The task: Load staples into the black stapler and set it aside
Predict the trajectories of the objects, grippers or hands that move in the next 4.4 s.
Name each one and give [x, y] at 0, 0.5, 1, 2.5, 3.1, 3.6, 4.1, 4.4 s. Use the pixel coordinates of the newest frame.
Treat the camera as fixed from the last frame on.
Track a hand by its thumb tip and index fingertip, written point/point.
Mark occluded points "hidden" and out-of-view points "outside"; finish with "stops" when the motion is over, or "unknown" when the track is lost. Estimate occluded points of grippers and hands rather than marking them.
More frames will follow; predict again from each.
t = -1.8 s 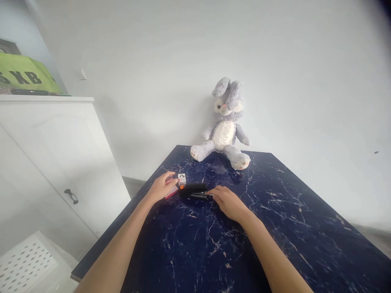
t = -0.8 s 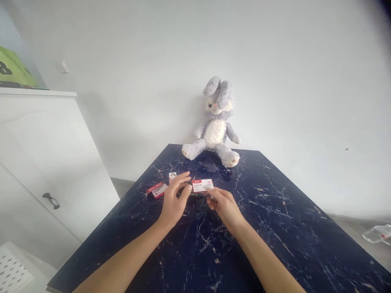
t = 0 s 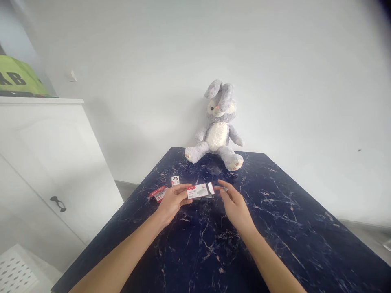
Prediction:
red and white staple box: [199, 191] [199, 189] [202, 200] [200, 199] [190, 210] [191, 210] [186, 211] [184, 212]
red and white staple box: hidden hidden hidden hidden hidden hidden [167, 209] [202, 264]
silver strip of staples: [219, 188] [226, 194] hidden hidden hidden hidden hidden hidden
left hand: [192, 190]/[193, 186] [193, 191]/[195, 184] [198, 197]/[201, 193] [197, 196]/[198, 191] [177, 199]/[180, 181] [164, 186]/[166, 178] [170, 195]/[169, 196] [164, 200]/[168, 191]
right hand: [221, 189]/[216, 183] [242, 190]/[239, 184] [219, 192]/[215, 191] [205, 199]/[203, 197] [202, 209]/[207, 188] [203, 203]/[209, 187] [193, 216]/[192, 213] [196, 211]/[195, 211]

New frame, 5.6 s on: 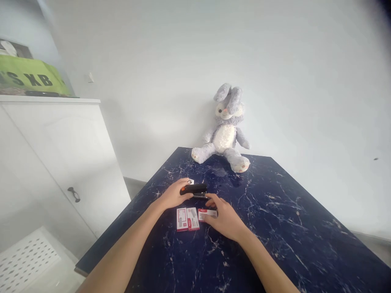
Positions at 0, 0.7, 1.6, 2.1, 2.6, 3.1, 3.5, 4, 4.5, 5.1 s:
black stapler with orange button: [194, 190] [218, 214] [227, 214] [237, 217] stops
red and white staple box: [207, 215] [230, 247] [230, 247] [232, 243] [228, 220] [214, 213] [213, 222] [224, 207] [219, 208] [224, 214]
small white printed box: [191, 181] [218, 201] [233, 200] stops
silver strip of staples: hidden hidden hidden hidden hidden hidden hidden [239, 211] [255, 197] [257, 201]
left hand: [193, 196]/[193, 187] [214, 225]/[219, 214] [207, 210]/[206, 213] [204, 199]/[203, 203] [226, 215]/[229, 213] [212, 203]/[216, 206] [215, 204]/[219, 212] [212, 195]/[219, 201] [215, 201]/[215, 204] [221, 212]/[221, 213]
right hand: [206, 215]/[205, 200] [240, 231]/[236, 217] [251, 228]/[251, 227] [241, 256]/[241, 243] [234, 229]/[232, 215] [235, 220]/[229, 220] [229, 238]/[226, 242] [246, 214]/[244, 220] [260, 197]/[258, 199] [244, 205]/[239, 211]

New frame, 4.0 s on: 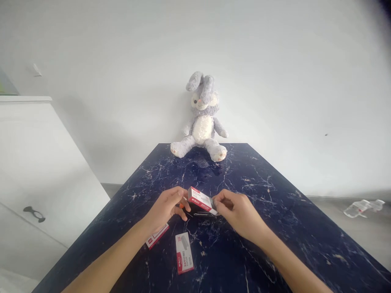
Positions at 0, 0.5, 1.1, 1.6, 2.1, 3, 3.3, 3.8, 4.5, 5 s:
black stapler with orange button: [200, 212] [200, 212] [200, 212] [200, 212] [201, 209] [193, 201] stops
red and white staple box: [200, 199] [195, 201] [199, 206] [201, 227] stops
silver strip of staples: [213, 201] [226, 184] [229, 188] [231, 190] [233, 190] [215, 204] [214, 203] hidden hidden hidden
left hand: [184, 190]/[193, 195] [188, 195]/[189, 198] [193, 206]/[194, 207] [200, 222]/[196, 224] [189, 204]/[191, 202] [187, 207]/[188, 197] [186, 207]/[188, 197] [184, 212]/[187, 193] [186, 212]/[188, 193] [189, 213]/[190, 193]
right hand: [219, 203]/[218, 209] [230, 184]/[229, 185] [215, 195]/[212, 201] [232, 189]/[229, 187] [233, 186]/[233, 186] [214, 204]/[210, 203] [214, 204]/[210, 202] [219, 209]/[216, 185] [213, 220]/[214, 189] [208, 217]/[211, 185]

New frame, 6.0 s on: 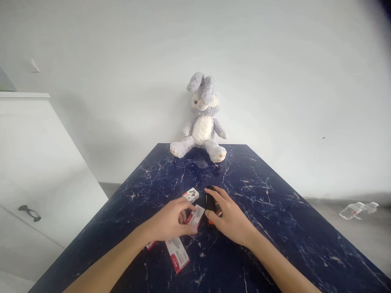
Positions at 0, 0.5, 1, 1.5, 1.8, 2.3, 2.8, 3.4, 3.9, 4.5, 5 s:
black stapler with orange button: [210, 207] [211, 209] [209, 211] [209, 212] [209, 210] [209, 210] [209, 218] stops
red and white staple box: [177, 254] [177, 254] [177, 254] [180, 252] [189, 218] [197, 220] [197, 222] [198, 216] [191, 213] [198, 214] [194, 221]
red and white staple box: [150, 244] [150, 244] [150, 244] [150, 244] [150, 244] [153, 243] [157, 242] [181, 229] [185, 231] [191, 234] hidden
left hand: [197, 231]/[198, 212] [203, 236]/[207, 213] [207, 241]/[206, 208] [181, 281]/[194, 221] [190, 230]/[198, 214] [203, 243]/[206, 204] [154, 255]/[176, 218] [183, 248]/[187, 205] [201, 245]/[204, 205] [192, 238]/[199, 210] [192, 248]/[195, 206]
right hand: [210, 209]/[205, 190] [211, 209]/[205, 190] [212, 213]/[206, 192] [212, 213]/[205, 192] [211, 212]/[205, 192] [211, 212]/[205, 192] [202, 226]/[201, 207] [195, 227]/[197, 216] [192, 224]/[187, 195] [200, 224]/[195, 201] [194, 233]/[196, 222]

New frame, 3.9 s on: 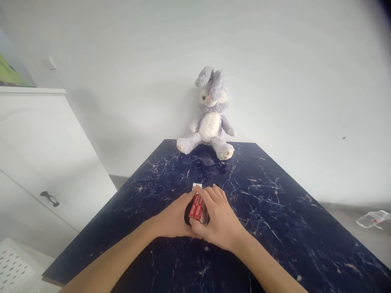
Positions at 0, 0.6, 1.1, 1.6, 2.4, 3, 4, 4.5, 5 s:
black stapler with orange button: [215, 212] [215, 212] [215, 212] [215, 205] [215, 206] [216, 205] [287, 182] [288, 184] [289, 186]
red and white staple box: [197, 207] [204, 208] [200, 215] [203, 211] [202, 217] [203, 212] [278, 188] stops
small white printed box: [197, 187] [197, 187] [197, 187] [197, 187] [205, 197] [206, 194] [270, 176] stops
left hand: [206, 238]/[210, 200] [198, 231]/[204, 205] [197, 240]/[201, 201] [204, 233]/[202, 190] [201, 188]/[206, 187] [202, 236]/[203, 185] [291, 207]/[265, 170] [245, 186]/[245, 178] [215, 200]/[215, 188]
right hand: [197, 218]/[193, 189] [205, 218]/[201, 195] [199, 226]/[202, 216] [217, 193]/[220, 191] [216, 196]/[216, 199] [216, 198]/[216, 200] [288, 180]/[285, 187] [269, 170]/[264, 167] [225, 203]/[219, 190]

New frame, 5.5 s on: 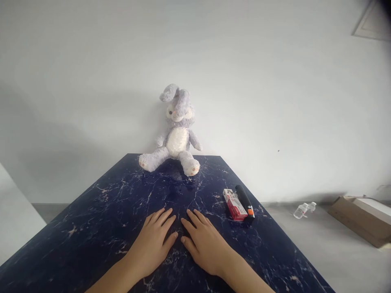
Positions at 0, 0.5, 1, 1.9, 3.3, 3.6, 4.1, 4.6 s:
black stapler with orange button: [245, 203] [245, 203] [245, 203] [245, 203] [179, 204] [162, 209] [160, 213] [149, 212]
red and white staple box: [236, 207] [236, 207] [236, 207] [236, 207] [167, 223] [143, 217] [137, 210] [127, 205]
small white printed box: [229, 194] [229, 194] [229, 194] [229, 194] [167, 205] [157, 202] [157, 203] [161, 199]
left hand: [176, 234]/[178, 216] [175, 232]/[178, 215] [176, 230]/[179, 217] [169, 225]/[172, 214] [154, 234]/[158, 209] [150, 229]/[149, 202] [139, 217]/[142, 199] [126, 211]/[132, 195]
right hand: [185, 238]/[181, 219] [184, 238]/[181, 219] [187, 235]/[183, 222] [190, 233]/[183, 224] [174, 206]/[178, 210] [167, 203]/[168, 205] [167, 217]/[168, 208] [152, 220]/[162, 212]

